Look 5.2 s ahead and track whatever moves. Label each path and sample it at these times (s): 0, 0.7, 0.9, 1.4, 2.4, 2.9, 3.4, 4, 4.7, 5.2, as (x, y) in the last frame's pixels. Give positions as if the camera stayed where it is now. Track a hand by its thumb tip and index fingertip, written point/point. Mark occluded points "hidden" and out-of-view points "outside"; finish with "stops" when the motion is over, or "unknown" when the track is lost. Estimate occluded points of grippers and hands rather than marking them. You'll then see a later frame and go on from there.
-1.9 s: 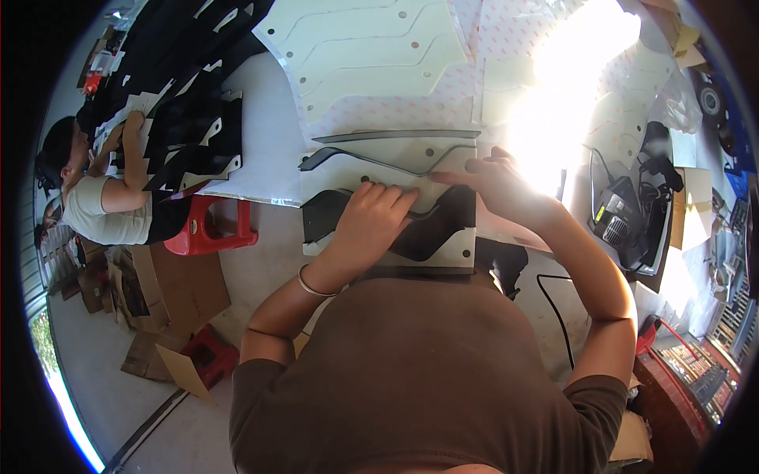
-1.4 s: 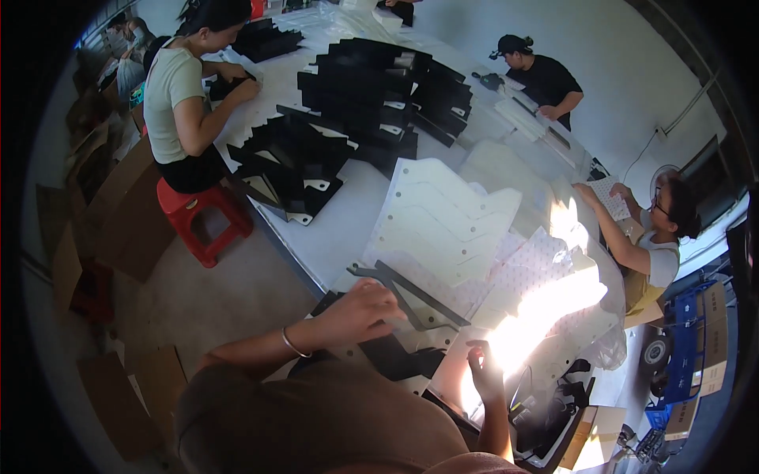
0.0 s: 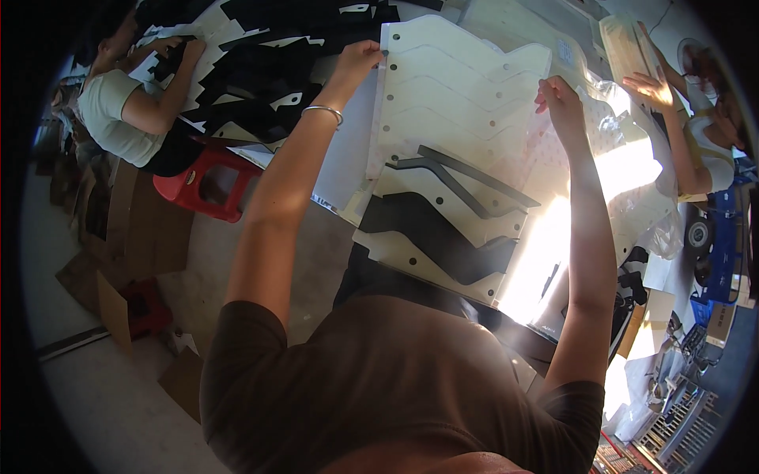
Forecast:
white die-cut felt sheet: (457, 97) (479, 91) stops
left hand: (382, 57)/(382, 54) (358, 83)/(352, 72) (353, 118)/(352, 110) (386, 196)/(399, 185) (533, 133)/(525, 128) (534, 135)/(527, 136) (529, 140)/(523, 141) (533, 135)/(530, 146) (528, 134)/(523, 138) (408, 66)/(417, 70)
right hand: (538, 86)/(539, 95) (639, 207)/(636, 206) (616, 218)/(614, 220) (513, 241)/(505, 232) (642, 184)/(645, 186) (633, 194)/(632, 199) (588, 164)/(589, 161) (536, 161)/(534, 151) (639, 209)/(638, 207) (617, 213)/(619, 212)

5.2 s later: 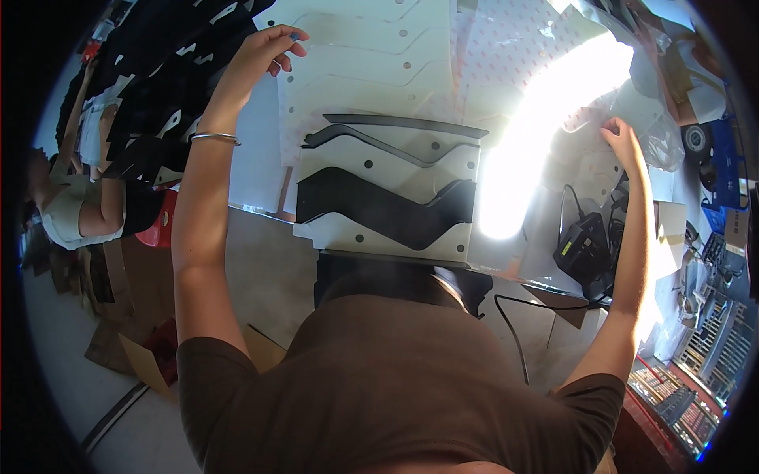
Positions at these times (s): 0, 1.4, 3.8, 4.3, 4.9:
white wavy felt strip with holes: hidden hidden (608, 158) (331, 229) (388, 190)
white die-cut felt sheet: (362, 53) (360, 50) (365, 86) stops
left hand: (294, 41)/(309, 41) (253, 44)/(258, 46) (452, 241)/(457, 167) (361, 239)/(369, 177) (365, 263)/(366, 219)
right hand: (602, 130)/(604, 129) (458, 18)/(458, 13) (646, 132)/(590, 23) (466, 227)/(468, 207) (504, 193)/(520, 172)

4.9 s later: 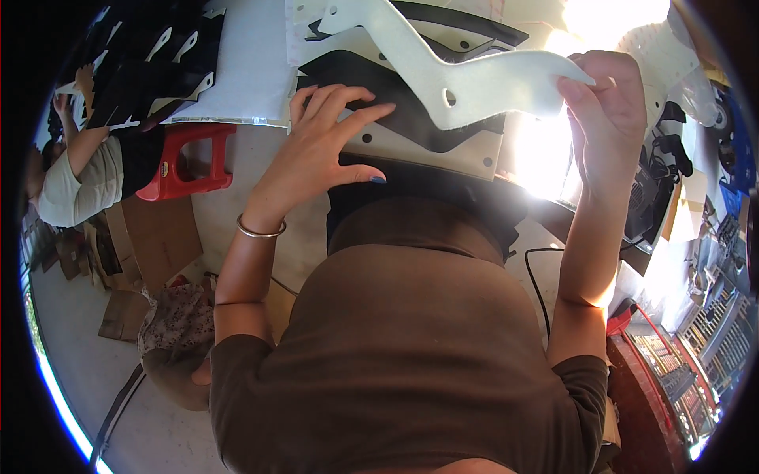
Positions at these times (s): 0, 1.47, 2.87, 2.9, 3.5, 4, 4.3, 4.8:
white wavy felt strip with holes: (421, 73) (388, 129) (390, 132) (391, 133) (390, 133) (388, 125) (385, 122) (380, 115)
left hand: (389, 172)/(390, 118) (407, 141)/(404, 127) (406, 147)/(397, 120) (403, 148)/(394, 121) (411, 152)/(393, 126) (410, 145)/(402, 131) (416, 140)/(401, 137) (399, 146)/(404, 123)
right hand: (565, 83)/(583, 62) (555, 110)/(567, 94) (499, 126)/(512, 123) (500, 126)/(512, 122) (493, 125)/(507, 122) (492, 110)/(511, 108) (493, 114)/(505, 110) (460, 144)/(460, 126)

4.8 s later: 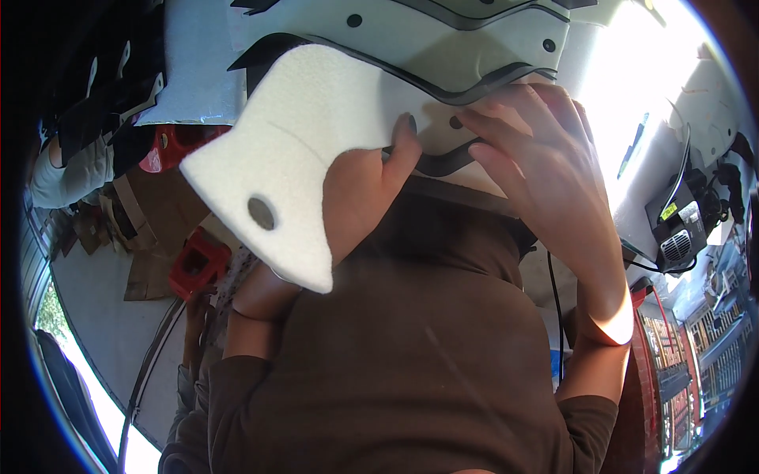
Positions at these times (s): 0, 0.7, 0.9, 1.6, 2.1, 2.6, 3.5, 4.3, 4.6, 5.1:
white wavy felt strip with holes: (362, 107) (350, 120) (363, 130) (332, 107) (335, 106) (332, 108) stops
left hand: (393, 146)/(400, 112) (399, 149)/(393, 156) (406, 169)/(375, 141) (234, 162)/(225, 162) stops

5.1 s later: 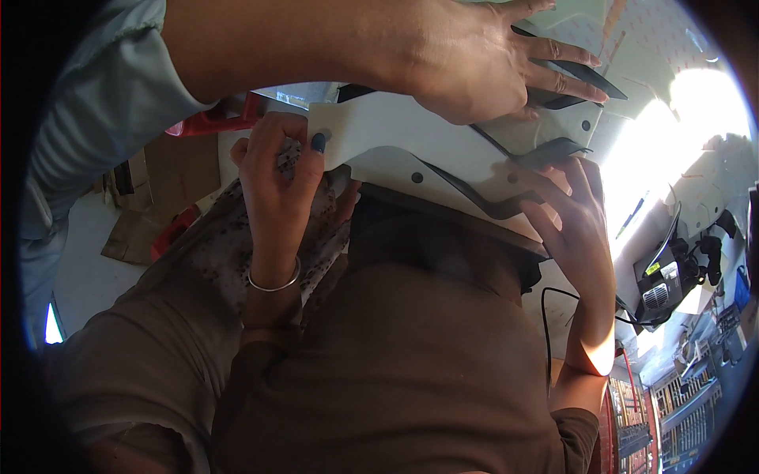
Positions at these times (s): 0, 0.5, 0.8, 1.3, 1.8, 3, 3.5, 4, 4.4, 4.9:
white wavy felt strip with holes: (427, 133) (435, 131) (427, 128) (418, 129) (414, 120) (439, 165) (472, 167) (447, 159) (437, 147) (430, 127)
left hand: (325, 149)/(310, 142) (332, 145)/(314, 145) (327, 148)/(312, 143) (326, 155)/(316, 144) (339, 126)/(333, 120) (342, 218)/(339, 200) (345, 218)/(350, 208) (329, 239)/(326, 209) (333, 181)/(321, 166) (339, 117)/(336, 110)
right hand: (527, 206)/(521, 170) (528, 208)/(524, 175) (545, 218)/(544, 188) (459, 125)/(466, 109) (452, 105)/(446, 94) (519, 219)/(521, 195) (504, 214)/(525, 191) (531, 206)/(542, 189) (485, 157)/(493, 144) (479, 144)/(479, 134)

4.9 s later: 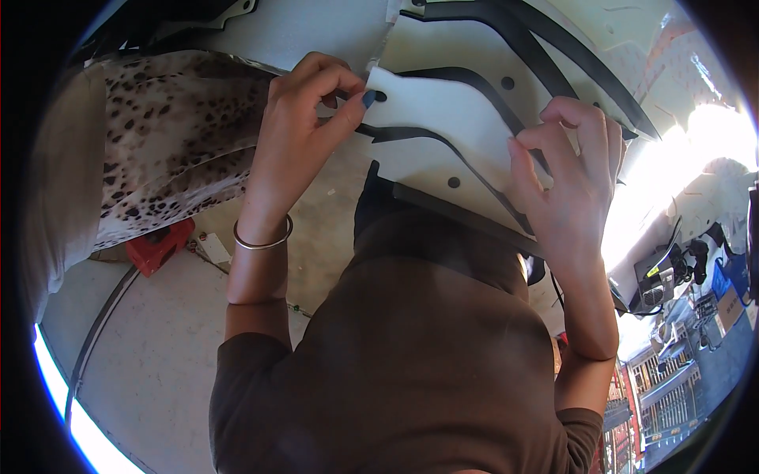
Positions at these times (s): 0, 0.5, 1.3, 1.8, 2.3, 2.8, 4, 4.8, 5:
white wavy felt strip with holes: (474, 128) (478, 127) (481, 137) (475, 130) (496, 184) (529, 209) (435, 140) (477, 161) (493, 138)
left hand: (362, 104)/(357, 95) (372, 126)/(359, 117) (364, 123)/(351, 119) (368, 116)/(359, 114) (422, 235)/(407, 208) (429, 335)/(445, 297) (458, 179)/(413, 180) (463, 276)/(485, 264) (438, 225)/(477, 197)
right hand: (522, 151)/(530, 145) (519, 155)/(531, 153) (508, 160)/(527, 158) (509, 153)/(530, 150) (551, 190)/(564, 176) (492, 224)/(523, 224) (554, 146)/(559, 124) (556, 166)/(568, 158) (558, 165)/(569, 158)

